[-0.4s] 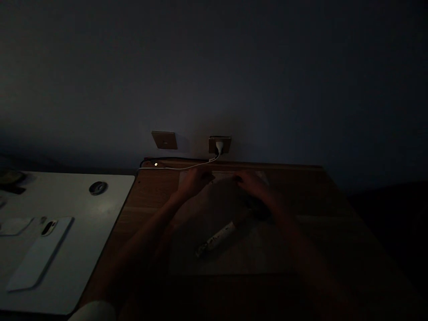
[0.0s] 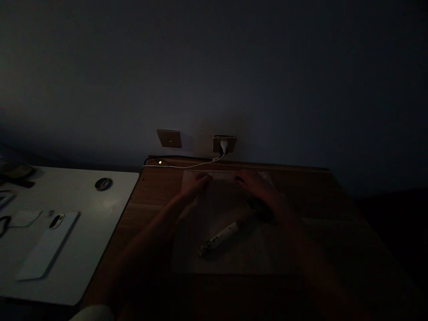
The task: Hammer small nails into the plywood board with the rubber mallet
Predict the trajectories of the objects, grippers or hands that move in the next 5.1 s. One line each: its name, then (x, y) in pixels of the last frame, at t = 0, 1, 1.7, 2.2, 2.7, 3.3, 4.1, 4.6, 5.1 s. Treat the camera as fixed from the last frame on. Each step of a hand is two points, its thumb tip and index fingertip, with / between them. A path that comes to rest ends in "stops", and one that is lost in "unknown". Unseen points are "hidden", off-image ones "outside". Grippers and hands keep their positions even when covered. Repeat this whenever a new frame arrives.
square plywood board: (229, 218) (229, 218) (229, 218) (229, 218) (228, 220) (179, 216) (176, 222) stops
light blue smartphone: (48, 244) (48, 244) (48, 244) (48, 244) (48, 244) (48, 244) (43, 249) (33, 232) (59, 235)
bunch of small nails: (225, 182) (217, 185) (220, 188) (165, 201) stops
left hand: (211, 179)/(210, 183) (211, 182)/(211, 186) (214, 179)/(221, 185) (206, 212)/(209, 201) (179, 234)/(179, 220) (123, 217)/(121, 214) (68, 236)/(49, 234) (5, 227)/(50, 211) (70, 220)/(61, 214)
right hand: (237, 182)/(233, 184) (224, 183)/(219, 186) (225, 187)/(218, 186) (286, 220)/(283, 213) (283, 237)/(281, 230) (226, 240)/(224, 231) (227, 237)/(227, 227) stops

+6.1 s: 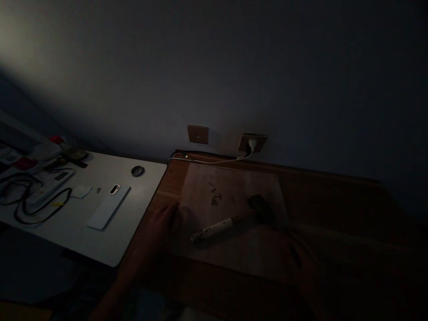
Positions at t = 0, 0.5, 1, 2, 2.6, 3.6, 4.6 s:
square plywood board: (232, 217) (254, 222) (248, 221) stops
rubber mallet with white handle: (235, 220) (235, 220) (255, 231) (303, 250) (301, 252) (302, 226) hidden
left hand: (177, 214)/(180, 205) (223, 216)/(230, 209) (240, 218)/(241, 197) (256, 193)/(260, 192) (271, 189)/(277, 187) (273, 192)/(280, 182) (260, 222)/(260, 211)
right hand: (285, 245)/(281, 236) (321, 245)/(316, 235) (256, 234)/(253, 225) (295, 238)/(307, 236) (296, 239)/(298, 230) (296, 209)/(293, 211) unknown

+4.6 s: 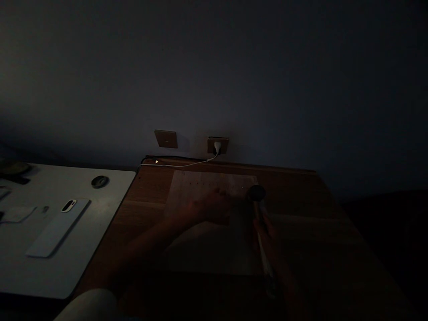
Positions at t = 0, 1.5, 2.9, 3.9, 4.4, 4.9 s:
rubber mallet with white handle: hidden hidden (251, 220) (249, 219) (239, 214) (245, 225)
left hand: (229, 219)/(229, 209) (230, 185)/(237, 183) (213, 200)/(215, 202) (223, 186)/(226, 185) (218, 187)/(223, 178) (205, 208)/(206, 210)

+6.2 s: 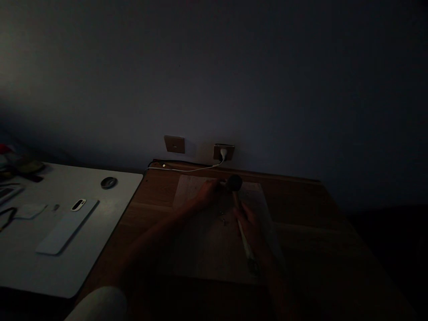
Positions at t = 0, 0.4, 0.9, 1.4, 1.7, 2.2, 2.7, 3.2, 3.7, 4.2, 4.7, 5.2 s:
rubber mallet with white handle: (242, 220) (236, 219) (246, 224) (244, 222) (239, 219) (231, 218) (243, 222) (239, 221) (235, 220) (222, 218) (239, 222) (242, 225)
left hand: (219, 190)/(226, 184) (217, 199)/(220, 191) (218, 208)/(222, 210) (212, 188)/(217, 187) (212, 190)/(217, 190) (210, 191)/(213, 186) (222, 216)/(225, 217) (204, 189)/(210, 188) (206, 190)/(211, 189) (207, 190)/(210, 177) (214, 206)/(219, 199) (215, 216)/(219, 216)
right hand: (233, 207)/(234, 212) (227, 206)/(228, 208) (236, 210)/(237, 211) (235, 209)/(235, 209) (230, 207)/(231, 210) (221, 205)/(221, 207) (233, 207)/(233, 207) (230, 207)/(231, 212) (225, 206)/(226, 212) (213, 205)/(215, 207) (229, 208)/(232, 213) (232, 210)/(235, 216)

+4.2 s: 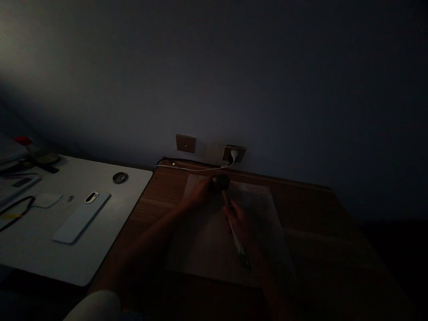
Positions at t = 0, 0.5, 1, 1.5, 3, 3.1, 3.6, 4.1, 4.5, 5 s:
rubber mallet with white handle: (231, 219) (249, 225) (252, 228) (245, 227) (227, 214) (228, 214) (227, 215) (229, 217) (253, 220) (239, 223)
left hand: (215, 190)/(218, 177) (223, 206)/(227, 200) (223, 217)/(227, 217) (207, 188)/(214, 184) (208, 189)/(213, 179) (208, 189)/(213, 180) (208, 190)/(212, 180) (208, 189)/(212, 179) (232, 239)/(234, 238) (200, 186)/(204, 184)
right hand: (223, 206)/(224, 208) (239, 209)/(241, 214) (242, 211)/(244, 218) (234, 211)/(235, 218) (217, 202)/(219, 205) (217, 202)/(219, 205) (217, 204)/(218, 203) (220, 204)/(221, 206) (243, 206)/(245, 213) (229, 209)/(230, 214)

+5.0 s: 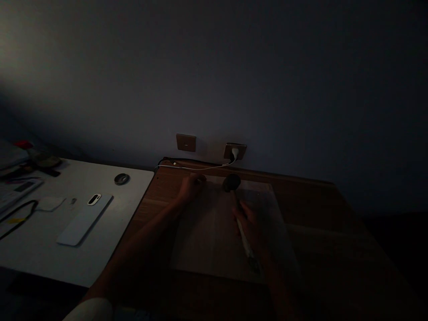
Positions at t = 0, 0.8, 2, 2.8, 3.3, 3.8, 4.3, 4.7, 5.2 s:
square plywood board: (230, 226) (230, 226) (230, 226) (295, 225) (300, 227) (243, 223) (238, 221) stops
rubber mallet with white handle: (242, 220) (230, 217) (234, 232) (244, 227) stops
left hand: (201, 185)/(206, 183) (203, 188)/(207, 185) (198, 191)/(201, 180) (250, 224)/(257, 208) (257, 233)/(264, 216) (206, 203)/(212, 194) (215, 183)/(219, 185) (214, 175)/(216, 180) (224, 184)/(223, 187)
right hand: (231, 207)/(233, 212) (221, 203)/(222, 208) (241, 228)/(238, 229) (345, 263)/(338, 250) (367, 267)/(372, 265) (288, 210)/(285, 205) (261, 192)/(255, 189) (269, 177)/(261, 180) (249, 189)/(248, 191)

